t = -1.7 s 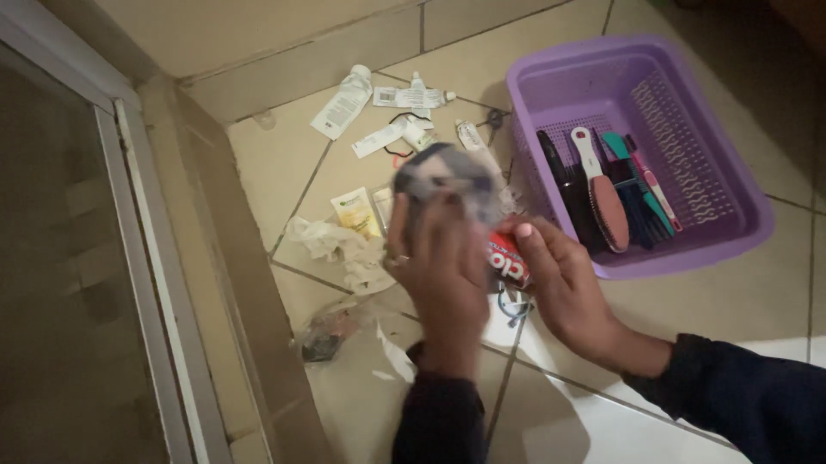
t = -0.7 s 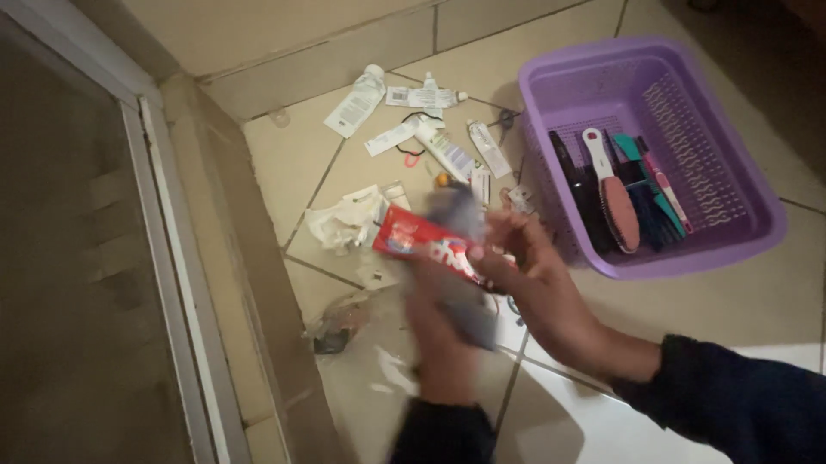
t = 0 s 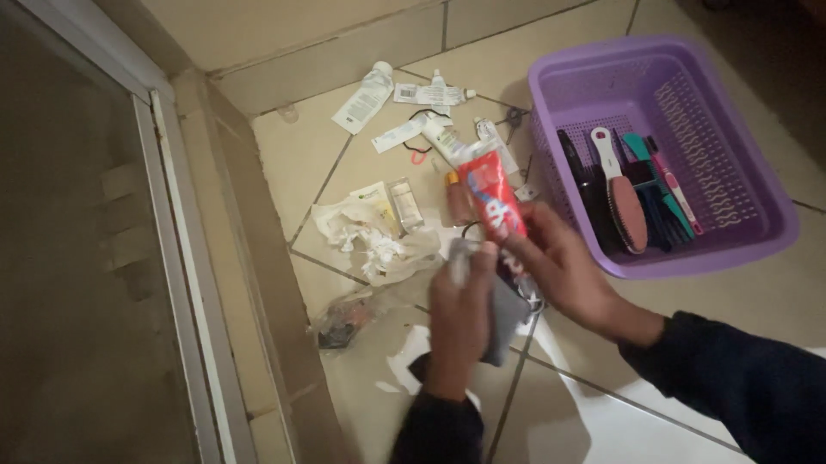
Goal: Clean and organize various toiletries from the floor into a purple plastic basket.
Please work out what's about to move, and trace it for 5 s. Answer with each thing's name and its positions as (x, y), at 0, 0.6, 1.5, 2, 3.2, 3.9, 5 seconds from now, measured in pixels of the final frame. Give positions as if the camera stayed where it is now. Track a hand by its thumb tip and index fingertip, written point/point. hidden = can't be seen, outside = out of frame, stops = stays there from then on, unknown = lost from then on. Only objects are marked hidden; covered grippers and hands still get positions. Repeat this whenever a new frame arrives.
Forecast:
red Closeup toothpaste tube: (497, 213) (476, 226) (497, 242) (470, 222) (479, 247) (469, 220) (472, 230)
grey striped cloth: (490, 299) (320, 169) (327, 183) stops
crumpled white tissue: (377, 242) (377, 242) (463, 247) (508, 232) (408, 232) (482, 243) (450, 234)
left hand: (487, 249)/(491, 266) (321, 187)/(326, 182) (413, 232)/(437, 215) (516, 261)/(531, 231) (401, 234)/(402, 223) (485, 257)/(466, 233) (457, 225)/(462, 213)
right hand: (505, 238)/(501, 225) (500, 234)/(488, 240) (520, 223)/(497, 236) (525, 239)/(503, 241) (520, 243)/(498, 268) (504, 236)/(516, 211) (496, 267)/(491, 290)

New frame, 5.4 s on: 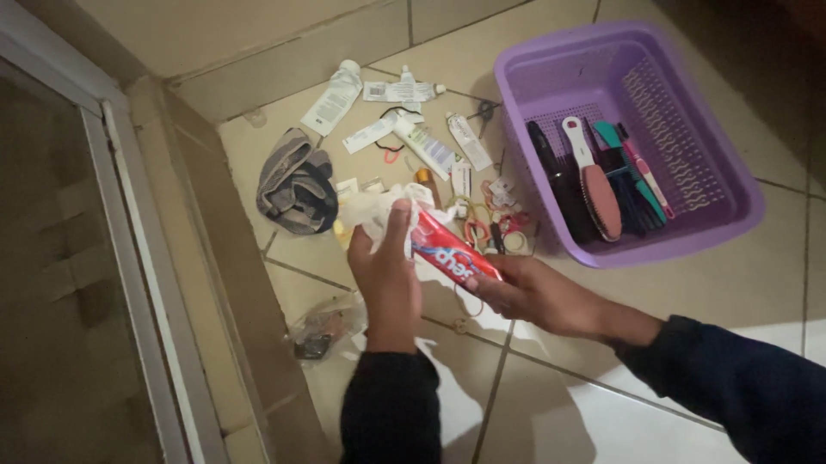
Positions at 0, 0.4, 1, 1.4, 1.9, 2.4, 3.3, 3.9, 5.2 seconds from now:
red Closeup toothpaste tube: (452, 255) (445, 251) (453, 222) (465, 239) (432, 216) (486, 218) (656, 118) (661, 150) (639, 168)
crumpled white tissue: (381, 215) (363, 235) (457, 258) (428, 224) (466, 248) (447, 251) (452, 266) stops
left hand: (398, 207)/(394, 200) (374, 232)/(369, 223) (473, 251)/(470, 238) (448, 216)/(443, 207) (494, 243)/(486, 227) (464, 246)/(484, 267) (588, 224)/(560, 170) (567, 203)/(567, 170) (579, 199)/(572, 164)
right hand: (474, 285)/(475, 300) (482, 266)/(487, 293) (492, 252)/(490, 280) (501, 235)/(491, 260) (527, 222)/(509, 199) (479, 242)/(462, 248) (668, 135)/(651, 156) (661, 169)/(669, 150) (646, 191)/(662, 174)

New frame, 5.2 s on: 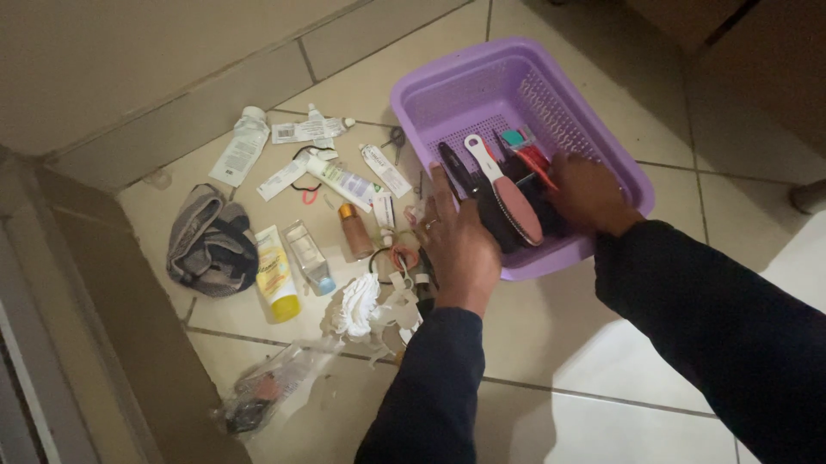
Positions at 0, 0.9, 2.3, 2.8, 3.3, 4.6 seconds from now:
red Closeup toothpaste tube: (539, 171) (557, 144) (547, 170) (542, 166) (539, 182) (539, 182)
amber bottle with gold cap: (355, 231) (355, 231) (355, 231) (355, 231) (355, 231) (399, 231)
left hand: (484, 213)/(471, 180) (483, 219)/(478, 188) (477, 222)/(477, 191) (488, 218)/(475, 187) (374, 299)/(337, 280) (396, 315)/(357, 288)
right hand: (550, 192)/(561, 174) (561, 167)/(574, 151) (549, 183)/(563, 171) (544, 171)/(548, 160) (422, 252)/(412, 231) (404, 238)/(420, 270)

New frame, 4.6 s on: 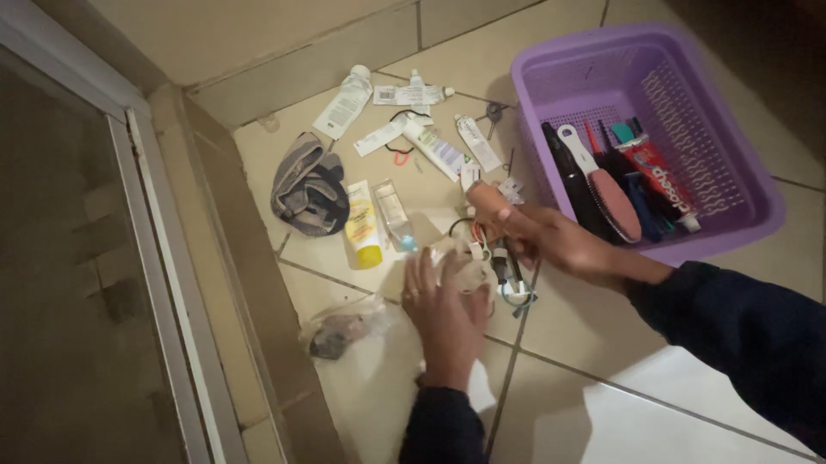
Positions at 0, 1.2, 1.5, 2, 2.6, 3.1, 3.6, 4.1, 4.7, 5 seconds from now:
grey striped cloth: (308, 187) (317, 168) (332, 182) (487, 212) (422, 199) (376, 189) (376, 189) (376, 189) (376, 189) (377, 216)
crumpled white tissue: (458, 264) (416, 281) stops
amber bottle with gold cap: (496, 206) (487, 214) (490, 209) (482, 235) (473, 263) (470, 272) (470, 280) (473, 287) stops
Colgate kids toothpaste tube: (435, 150) (435, 150) (435, 150) (435, 150) (435, 150) (424, 138) (430, 155) (446, 154) (468, 212) (479, 196)
left hand: (481, 285)/(449, 251) (330, 196)/(288, 163) (325, 197)/(308, 180) (507, 241)/(484, 201) (414, 186)/(407, 170) (442, 167)/(441, 119) (435, 169)/(416, 151) (434, 169)/(434, 154) (424, 191)/(407, 163) (403, 256)/(382, 217)
right hand: (504, 212)/(511, 247) (506, 207)/(505, 250) (510, 203)/(502, 240) (503, 231)/(486, 215) (481, 280)/(462, 261) (494, 298)/(483, 272) (479, 286)/(474, 275) (492, 248)/(488, 216) (488, 212)/(480, 240) (509, 194)/(481, 212)

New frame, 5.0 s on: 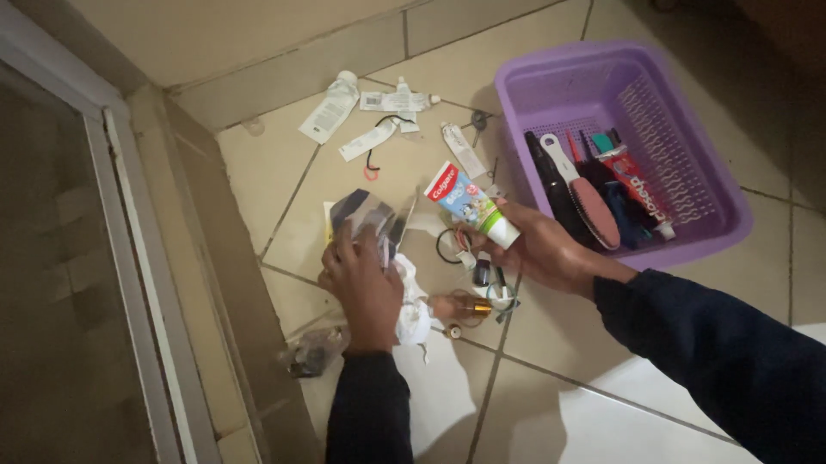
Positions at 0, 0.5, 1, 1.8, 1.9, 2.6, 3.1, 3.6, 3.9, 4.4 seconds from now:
grey striped cloth: (366, 226) (461, 214) (415, 237) (475, 270) (475, 274) (314, 200) stops
crumpled white tissue: (412, 309) (412, 309) (412, 309) (412, 309) (412, 309) (412, 309) (413, 264) (451, 221) (427, 196) (385, 185)
Colgate kids toothpaste tube: (470, 204) (434, 206) (462, 206) (458, 193) (452, 199) (463, 221) (462, 221) (449, 203) (470, 236) (456, 224)
left hand: (393, 264)/(371, 224) (482, 246)/(469, 198) (388, 224)/(412, 209) (492, 235)/(493, 230) (486, 238)/(491, 236) (353, 200)/(307, 189) (424, 281)/(437, 260) (445, 211)/(449, 215) (435, 205)/(438, 173) (399, 188)/(395, 171)
right hand: (500, 202)/(472, 220) (504, 209)/(474, 210) (497, 196)/(477, 232) (504, 189)/(492, 176) (481, 205)/(469, 195) (473, 229)/(472, 241) (471, 227)/(468, 243) (488, 227)/(469, 226) (484, 223)/(460, 222) (490, 217)/(465, 222)

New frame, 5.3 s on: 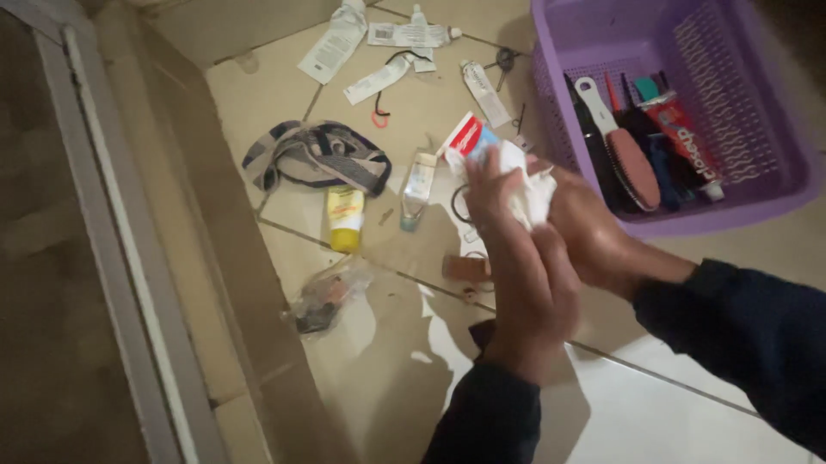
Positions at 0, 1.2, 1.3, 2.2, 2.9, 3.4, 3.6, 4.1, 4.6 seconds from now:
crumpled white tissue: (525, 187) (532, 174) (443, 145) (466, 184) (431, 159) (501, 188) (465, 162) (413, 190) (469, 166)
Colgate kids toothpaste tube: (485, 155) (475, 167) (494, 200) (498, 183) (489, 204) (498, 198) (501, 195) (492, 193) (512, 197)
left hand: (542, 221)/(508, 165) (515, 209)/(535, 171) (451, 182)/(455, 140) (457, 202)/(435, 170) (438, 202)/(457, 155) (495, 222)/(519, 188) (471, 197)/(491, 162) (393, 194)/(378, 155) (460, 199)/(465, 167)
right hand: (539, 174)/(511, 172) (527, 184)/(499, 177) (527, 183)/(499, 190) (497, 229)/(489, 177) (502, 247)/(478, 194) (508, 238)/(502, 152) (506, 234)/(535, 130) (522, 187)/(500, 191) (527, 187)/(499, 194)

